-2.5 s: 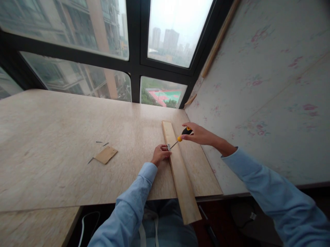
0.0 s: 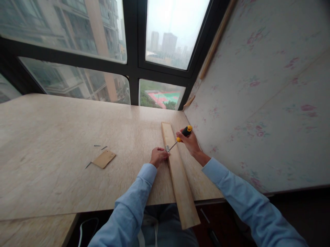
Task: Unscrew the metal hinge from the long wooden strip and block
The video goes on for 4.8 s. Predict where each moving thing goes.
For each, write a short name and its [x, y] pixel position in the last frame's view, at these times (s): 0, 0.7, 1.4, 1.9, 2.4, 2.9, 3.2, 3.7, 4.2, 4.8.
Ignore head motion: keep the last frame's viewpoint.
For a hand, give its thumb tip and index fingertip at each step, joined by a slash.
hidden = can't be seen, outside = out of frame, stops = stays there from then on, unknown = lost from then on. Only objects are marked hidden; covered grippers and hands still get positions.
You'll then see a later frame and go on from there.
yellow and black screwdriver: [180, 139] [171, 146] [170, 147] [170, 146] [172, 145] [172, 146] [171, 147] [172, 145] [171, 144] [168, 147]
right hand: [178, 132]/[181, 131] [168, 151]/[170, 147] [169, 150]/[167, 148] [169, 151]/[170, 152] [168, 150]/[169, 150] [170, 152]/[170, 152] [168, 151]/[169, 150] [169, 149]/[171, 151] [168, 150]/[170, 152] [166, 151]/[168, 151]

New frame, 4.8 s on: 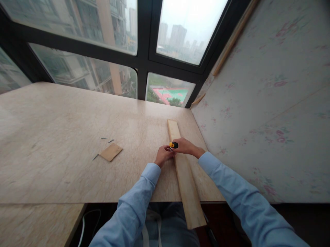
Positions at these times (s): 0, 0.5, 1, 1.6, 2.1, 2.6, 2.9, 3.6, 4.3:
yellow and black screwdriver: [175, 145] [179, 144] [179, 142] [181, 144] [188, 150] [194, 153] [196, 154] [174, 146] [110, 138]
metal hinge: [171, 149] [173, 148] [172, 148] [173, 150] [174, 150] [173, 148] [174, 150] [135, 147] [88, 155]
small dark screw: hidden hidden hidden hidden [180, 151] [186, 150] [187, 151] [165, 148] hidden
left hand: [177, 154]/[174, 150] [177, 152]/[175, 148] [178, 151]/[176, 149] [177, 151]/[176, 151] [177, 151]/[175, 149] [179, 150]/[176, 151] [181, 151]/[178, 153] [140, 149]/[135, 143] [92, 154]/[85, 154]
right hand: [173, 149]/[174, 149] [176, 148]/[178, 149] [174, 147]/[177, 148] [174, 147]/[179, 149] [178, 146]/[181, 148] [184, 147]/[189, 149] [186, 148]/[189, 149] [164, 147]/[169, 149] [103, 147]/[109, 146]

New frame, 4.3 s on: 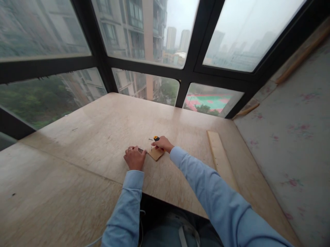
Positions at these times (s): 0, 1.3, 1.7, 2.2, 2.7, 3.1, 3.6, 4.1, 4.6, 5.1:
yellow and black screwdriver: [157, 139] [246, 164] [217, 155] [171, 155] [135, 162] [121, 162] [116, 158] [115, 157] [119, 157] [126, 160]
long wooden strip: [225, 174] [225, 174] [225, 174] [225, 174] [230, 191] [187, 178] [162, 165] [154, 160] stops
small wooden block: [156, 154] [156, 154] [156, 154] [156, 154] [156, 154] [156, 154] [150, 151] [144, 147] stops
left hand: [145, 150]/[139, 149] [203, 171]/[204, 166] [203, 166]/[201, 162] [168, 160]/[167, 158] [135, 167]/[132, 160] [122, 170]/[120, 162] [118, 167]/[117, 158] [117, 166]/[118, 159] [123, 164]/[116, 158] [197, 165]/[195, 155]
right hand: [152, 146]/[156, 146] [238, 160]/[240, 154] [211, 150]/[213, 147] [200, 150]/[202, 145] [212, 161]/[226, 155] [177, 153]/[187, 145] [157, 145]/[169, 137] [158, 139]/[164, 137] [204, 165]/[200, 162] [242, 175]/[233, 173]

